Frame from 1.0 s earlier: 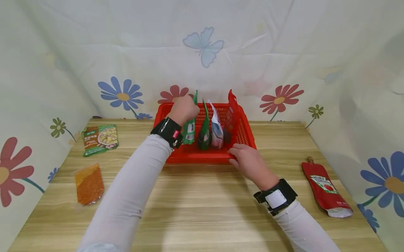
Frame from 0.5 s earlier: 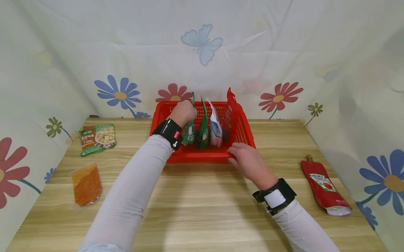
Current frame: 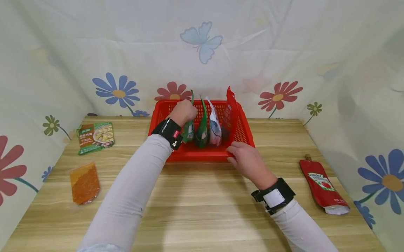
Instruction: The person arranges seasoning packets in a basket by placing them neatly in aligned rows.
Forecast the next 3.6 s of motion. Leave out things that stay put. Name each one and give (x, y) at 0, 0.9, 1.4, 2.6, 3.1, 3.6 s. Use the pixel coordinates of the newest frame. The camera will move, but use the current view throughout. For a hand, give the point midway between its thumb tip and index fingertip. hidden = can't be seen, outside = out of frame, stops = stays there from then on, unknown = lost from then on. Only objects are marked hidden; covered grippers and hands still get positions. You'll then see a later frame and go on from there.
left hand: (197, 114) (196, 125) (200, 130) (180, 157) stops
right hand: (228, 155) (227, 155) (227, 155) (226, 156) (227, 155) (248, 153)

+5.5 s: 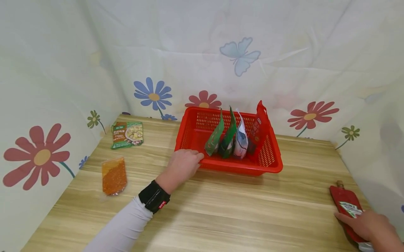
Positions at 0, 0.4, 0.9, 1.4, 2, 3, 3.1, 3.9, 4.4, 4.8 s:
red Heinz ketchup pouch: (350, 211) (351, 212) (353, 213) (343, 209) (321, 186) (264, 169) (263, 169) (248, 172) (243, 174) (243, 185)
left hand: (204, 161) (204, 161) (204, 161) (204, 161) (204, 162) (242, 165) (243, 165) (247, 156) (247, 156) (251, 164)
right hand: (353, 219) (353, 223) (356, 226) (344, 216) (319, 187) (263, 172) (262, 172) (248, 173) (244, 177) (235, 186)

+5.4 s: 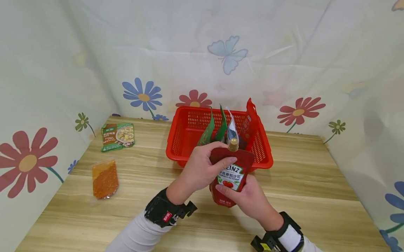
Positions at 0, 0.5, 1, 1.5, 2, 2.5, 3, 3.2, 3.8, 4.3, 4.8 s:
red Heinz ketchup pouch: (230, 176) (235, 164) (234, 155) (230, 154) (218, 149) (219, 154) (206, 159) (204, 155) (199, 139) (194, 129) (196, 128)
left hand: (236, 155) (226, 147) (243, 152) (238, 149) (226, 153) (220, 148) (211, 140) (208, 136) (203, 121) (200, 113) (203, 114)
right hand: (224, 174) (226, 165) unknown

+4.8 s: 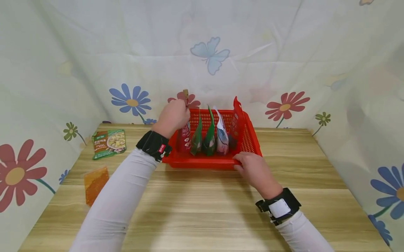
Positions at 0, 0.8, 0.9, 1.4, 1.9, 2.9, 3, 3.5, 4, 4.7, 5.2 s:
left hand: (191, 115) (190, 116) (190, 116) (191, 118) (190, 123) (188, 127) (187, 128) (161, 118) (130, 125) (107, 138) (109, 142)

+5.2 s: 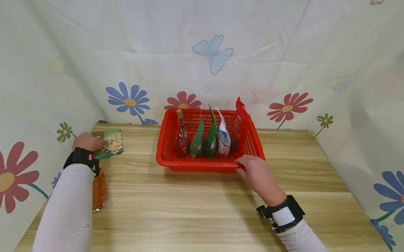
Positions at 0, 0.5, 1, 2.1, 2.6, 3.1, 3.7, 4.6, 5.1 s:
green and brown soup mix packet: (108, 143) (108, 144) (112, 143) (132, 128) (148, 131) (173, 148) (192, 163) (200, 166) (216, 145)
left hand: (105, 143) (103, 142) (110, 142) (132, 128) (148, 129) (172, 145) (190, 158) (198, 159) (193, 143)
right hand: (236, 165) (236, 165) (236, 165) (237, 165) (236, 165) (232, 164) (207, 173) (204, 170) (216, 152)

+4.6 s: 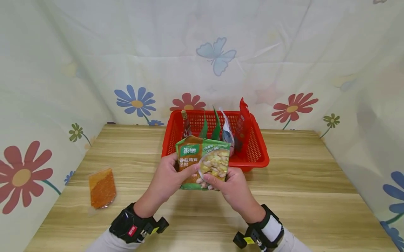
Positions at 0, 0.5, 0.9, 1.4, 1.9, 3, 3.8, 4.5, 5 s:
green and brown soup mix packet: (203, 163) (218, 143) (223, 137) (210, 137) (205, 141) (195, 154) (166, 141) (175, 127) (178, 127)
left hand: (202, 159) (196, 143) (220, 143) (223, 141) (213, 141) (198, 150) (171, 132) (180, 120) (180, 120)
right hand: (208, 169) (220, 152) (223, 148) (213, 155) (205, 166) (236, 165) stops

